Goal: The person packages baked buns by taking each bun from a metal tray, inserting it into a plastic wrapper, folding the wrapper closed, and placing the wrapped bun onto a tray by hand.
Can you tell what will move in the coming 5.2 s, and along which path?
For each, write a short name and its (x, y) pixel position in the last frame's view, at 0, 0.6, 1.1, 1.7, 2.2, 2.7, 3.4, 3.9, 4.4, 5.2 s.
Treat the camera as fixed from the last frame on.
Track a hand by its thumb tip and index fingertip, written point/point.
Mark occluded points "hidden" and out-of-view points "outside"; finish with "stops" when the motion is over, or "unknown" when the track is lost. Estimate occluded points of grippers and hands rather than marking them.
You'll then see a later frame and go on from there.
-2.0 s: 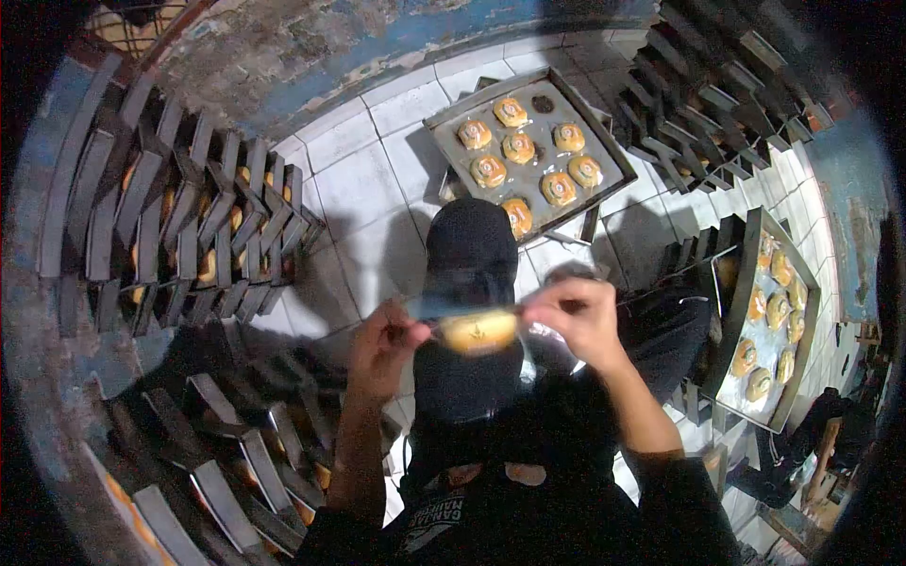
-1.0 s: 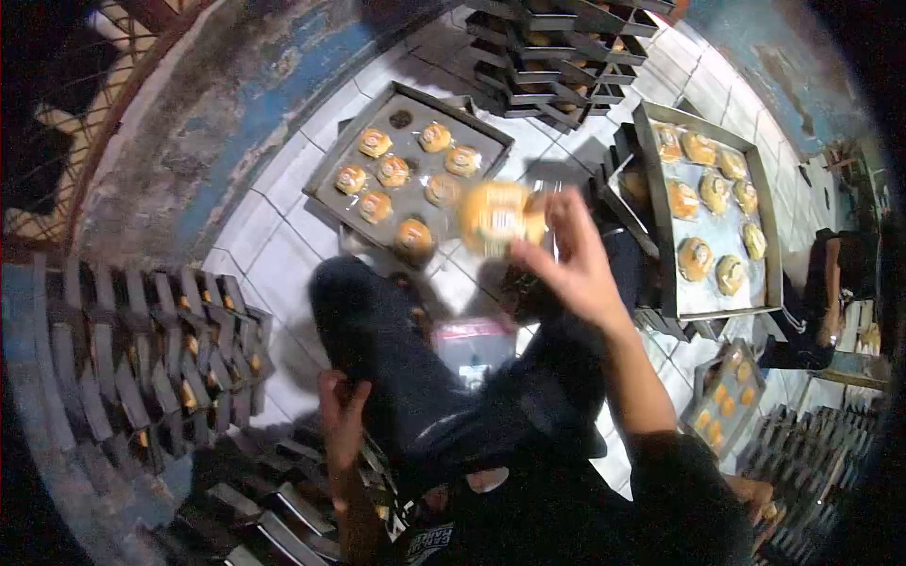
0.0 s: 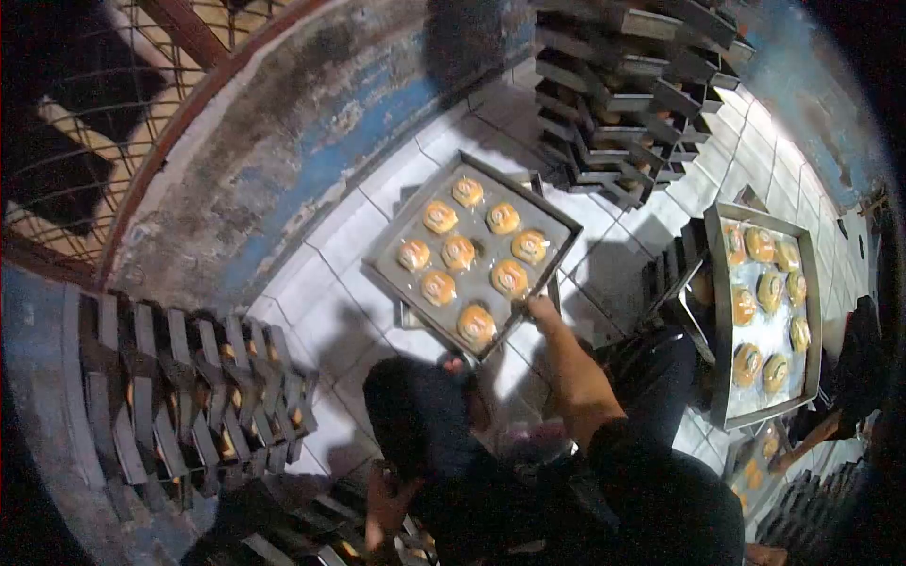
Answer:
bun in printed plastic wrapper: (529, 246) (710, 219) (819, 294) (809, 301) stops
metal tray of wrapped buns: (471, 255) (631, 262) (775, 312) stops
round golden bun: hidden hidden (524, 288) (524, 288) (524, 288) (524, 288) (521, 286) (497, 315) (501, 423) (505, 444)
clear printed plastic wrapper: hidden hidden hidden hidden (530, 465) (498, 491) (440, 383) (435, 373) (460, 464) (498, 503)
left hand: (420, 478)/(394, 467) (423, 488)/(407, 470) (415, 486)/(397, 482) (412, 489)/(382, 472) (438, 506)/(423, 495) (494, 479)/(510, 469) (418, 431)/(396, 419) (417, 412)/(412, 407) (463, 475)/(442, 431) (465, 483)/(438, 432)
right hand: (522, 296)/(517, 299) (744, 347)/(734, 341) (827, 375)/(821, 375) (800, 471)/(788, 472) (545, 467)/(551, 461) (541, 472)/(551, 465) (530, 287)/(537, 270) (493, 303)/(495, 294) (508, 471)/(497, 390) (513, 498)/(510, 487)

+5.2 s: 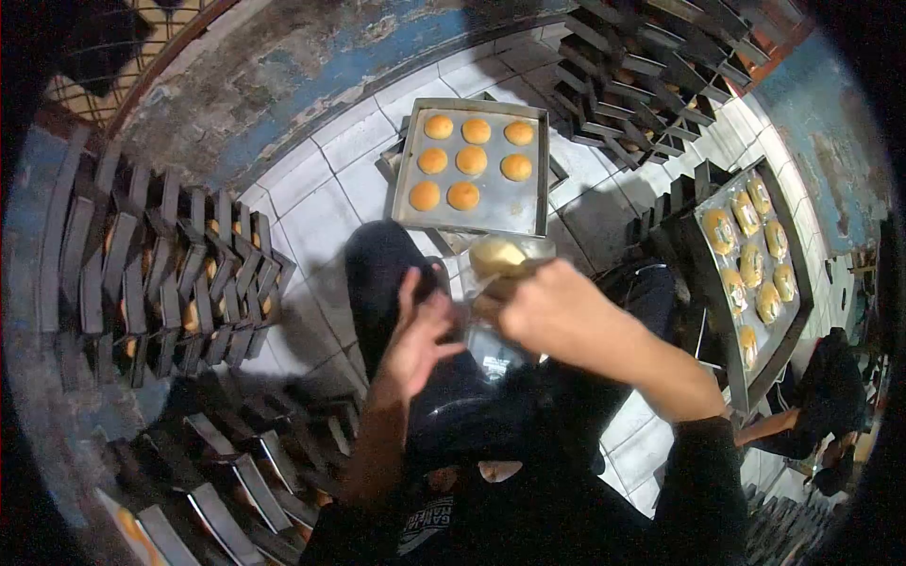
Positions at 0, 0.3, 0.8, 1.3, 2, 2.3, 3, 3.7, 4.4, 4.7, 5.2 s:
round golden bun: (497, 259) (426, 268) (385, 266) (411, 300) (423, 313) (438, 333) (518, 199) (528, 189) stops
round golden bun: (463, 195) (463, 195) (463, 195) (463, 195) (463, 195) (463, 195) (463, 195) (463, 195) (463, 195) (463, 195) (440, 192)
clear printed plastic wrapper: (495, 272) (429, 276) (390, 278) (414, 295) (425, 314) (439, 333) (518, 200) (528, 189) stops
clear printed plastic wrapper: hidden hidden hidden hidden hidden hidden hidden (503, 339) (454, 282) (438, 262) (442, 248)
left hand: (447, 305)/(424, 267) (367, 264)/(412, 232) (319, 269)/(368, 232) (359, 312)/(357, 294) (376, 344)/(370, 355) (399, 349)/(394, 362) (390, 328)/(365, 323) (408, 327)/(393, 317) (425, 303)/(429, 303) (393, 286)/(387, 286) (398, 269)/(390, 269)
right hand: (500, 317)/(497, 306) (453, 372)/(430, 348) (471, 426)/(456, 402) (422, 288)/(424, 279) (459, 323)/(460, 312) (458, 324)/(459, 315) (521, 215)/(530, 205) (515, 365)/(520, 361) (521, 242)/(552, 234) (467, 186)/(468, 188) (440, 192)/(454, 180)

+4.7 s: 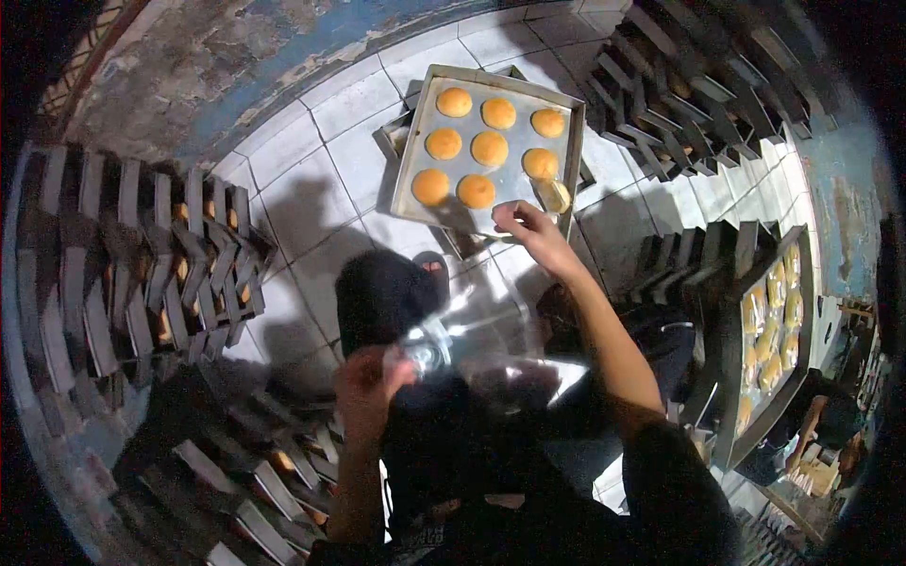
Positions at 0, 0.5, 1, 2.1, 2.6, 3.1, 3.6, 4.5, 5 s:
round golden bun: (476, 191) (454, 196) (548, 315) (478, 381) (429, 355) (408, 387) (452, 421) (444, 412) (496, 197)
clear printed plastic wrapper: (460, 333) (467, 332) (439, 321) (467, 353) (429, 357) (409, 358) (448, 394) (444, 408) (496, 196)
left hand: (405, 364)/(395, 356) (411, 343)/(401, 340) (425, 367)/(418, 355) (420, 410)/(488, 378) (367, 416)/(411, 348) (344, 451)/(367, 397) (385, 440)/(374, 438) (387, 421)/(379, 408) (388, 403)/(364, 385)
right hand: (499, 219)/(498, 215) (456, 199)/(474, 186) (582, 369)/(569, 278) (509, 495)/(506, 478) (465, 549)/(456, 538) (457, 492)/(458, 479) (492, 435)/(494, 419) (475, 434)/(459, 420) (507, 231)/(518, 213)

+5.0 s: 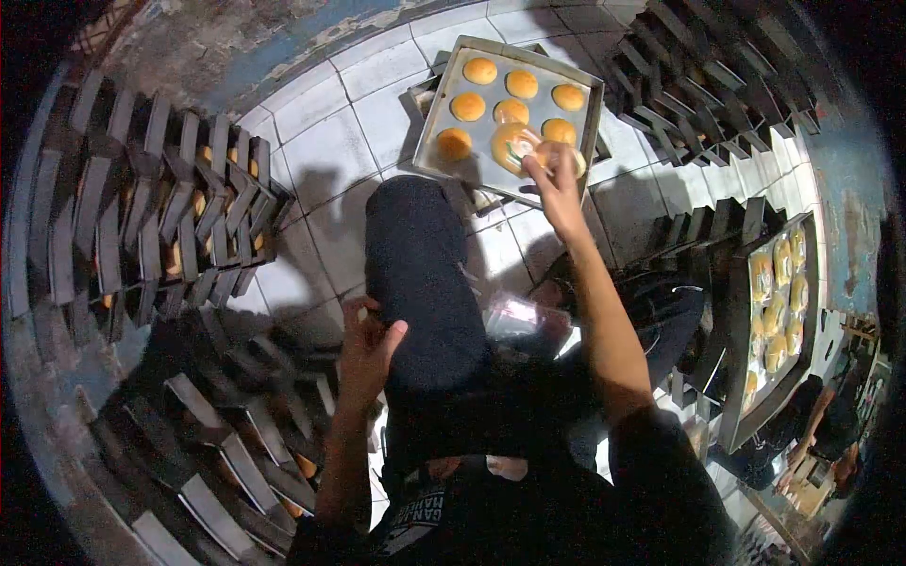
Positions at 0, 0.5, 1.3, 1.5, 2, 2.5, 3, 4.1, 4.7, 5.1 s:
round golden bun: (453, 144) (453, 144) (453, 144) (453, 144) (450, 138) (469, 152) (517, 249) (474, 281) (399, 278) (438, 303)
clear printed plastic wrapper: hidden (523, 330) (517, 307) (466, 271) (453, 257) (441, 244) (447, 269) (469, 288) (400, 283) (438, 297)
left hand: (399, 322)/(376, 304) (403, 325)/(381, 307) (479, 339)/(493, 334) (421, 296)/(423, 302) (404, 272)/(392, 268) (404, 268)/(392, 273) (438, 292)/(434, 272) (414, 275)/(468, 228) (320, 291)/(401, 230) (396, 332)/(379, 297)
right hand: (529, 161)/(539, 150) (547, 319)/(581, 307) (594, 323)/(632, 325) (555, 253)/(583, 245) (454, 125)/(456, 135) (480, 132)/(471, 125) (531, 304)/(546, 196) (492, 431)/(490, 402) (471, 375)/(468, 355) (474, 318)/(478, 302)

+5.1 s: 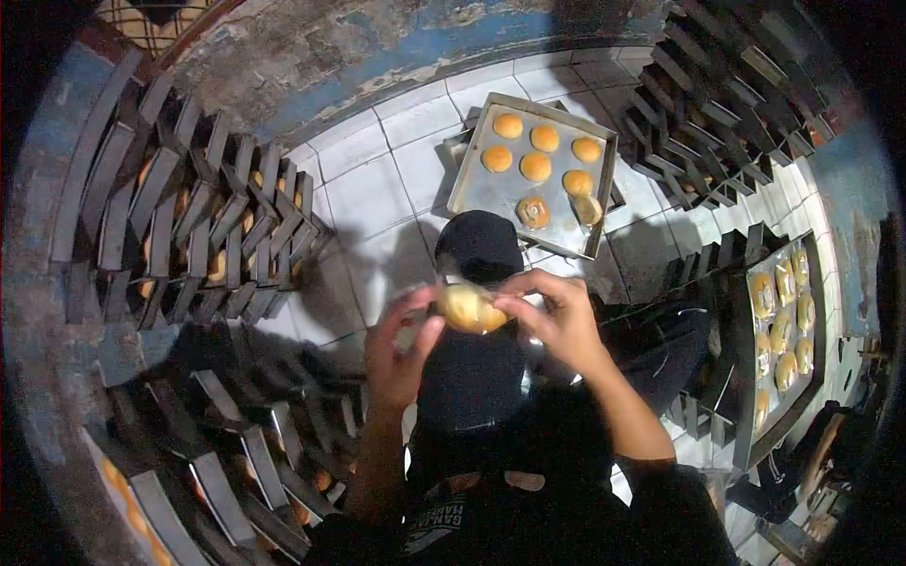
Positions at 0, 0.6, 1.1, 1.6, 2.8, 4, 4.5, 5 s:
round golden bun: (470, 307) (477, 304) (481, 330) (515, 193) (503, 207) stops
clear printed plastic wrapper: (470, 303) (478, 305) (481, 331) (515, 194) (503, 207) stops
clear printed plastic wrapper: hidden hidden hidden hidden hidden (548, 315) (511, 260) (499, 259)
left hand: (435, 322)/(423, 293) (434, 338)/(426, 345) (447, 342)/(436, 334) (421, 325)/(404, 319) (396, 330)/(390, 319) (522, 334)/(534, 328) (469, 276)/(463, 271) (466, 268)/(454, 269)
right hand: (502, 306)/(505, 295) (530, 330)/(532, 321) (517, 339)/(510, 326) (521, 205)/(542, 186) (573, 247)/(581, 235) (615, 320)/(628, 328) (569, 275)/(571, 273) (574, 176)/(592, 182)

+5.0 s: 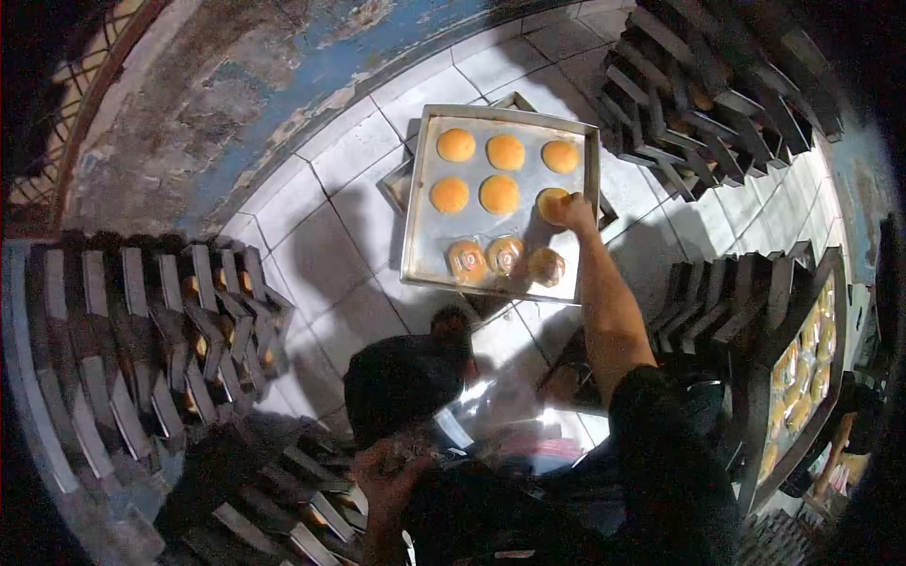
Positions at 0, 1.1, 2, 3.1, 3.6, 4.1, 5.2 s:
round golden bun: (553, 207) outside (480, 565) (427, 543) outside (450, 522) (594, 285)
clear printed plastic wrapper: (460, 424) outside (477, 557) (427, 535) (448, 559) (449, 523) (594, 285)
left hand: (422, 452)/(407, 453) outside/(515, 548) (422, 539)/(477, 498) (402, 541)/(383, 519) (394, 543)/(387, 541) (419, 521)/(415, 521) (407, 504)/(381, 488)
right hand: (551, 197)/(573, 196) outside outside (464, 553)/(466, 540) (493, 538)/(494, 525) (492, 517)/(501, 510) (580, 413)/(597, 380)

